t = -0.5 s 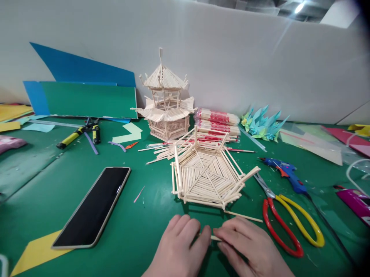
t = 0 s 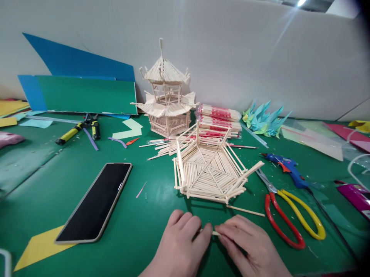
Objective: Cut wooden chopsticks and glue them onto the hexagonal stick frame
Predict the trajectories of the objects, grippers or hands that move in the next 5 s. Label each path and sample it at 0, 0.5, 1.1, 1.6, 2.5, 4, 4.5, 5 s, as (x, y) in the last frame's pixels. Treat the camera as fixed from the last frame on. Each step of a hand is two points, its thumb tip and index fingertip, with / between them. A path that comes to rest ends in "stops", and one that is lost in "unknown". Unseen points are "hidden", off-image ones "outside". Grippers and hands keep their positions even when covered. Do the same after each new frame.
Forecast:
short wooden chopstick piece: (212, 232) (181, 214) (179, 208) (185, 213) (180, 201) (208, 233) (211, 232) (212, 208)
short wooden chopstick piece: (246, 211) (243, 210) (246, 214) (247, 223) (200, 188) (201, 192) (202, 191) (204, 191)
left hand: (207, 234)/(211, 230) (174, 217)/(177, 220) (177, 196)/(179, 189) (182, 199)/(185, 192) (181, 197)/(179, 184) (201, 207)/(207, 195) (210, 216)/(218, 212) (224, 202)/(226, 215)
right hand: (226, 236)/(216, 234) (256, 215)/(245, 206) (258, 213)/(255, 219) (257, 224)/(252, 231) (216, 190)/(220, 202) (216, 192)/(218, 202) (216, 192)/(220, 202) (218, 193)/(221, 201)

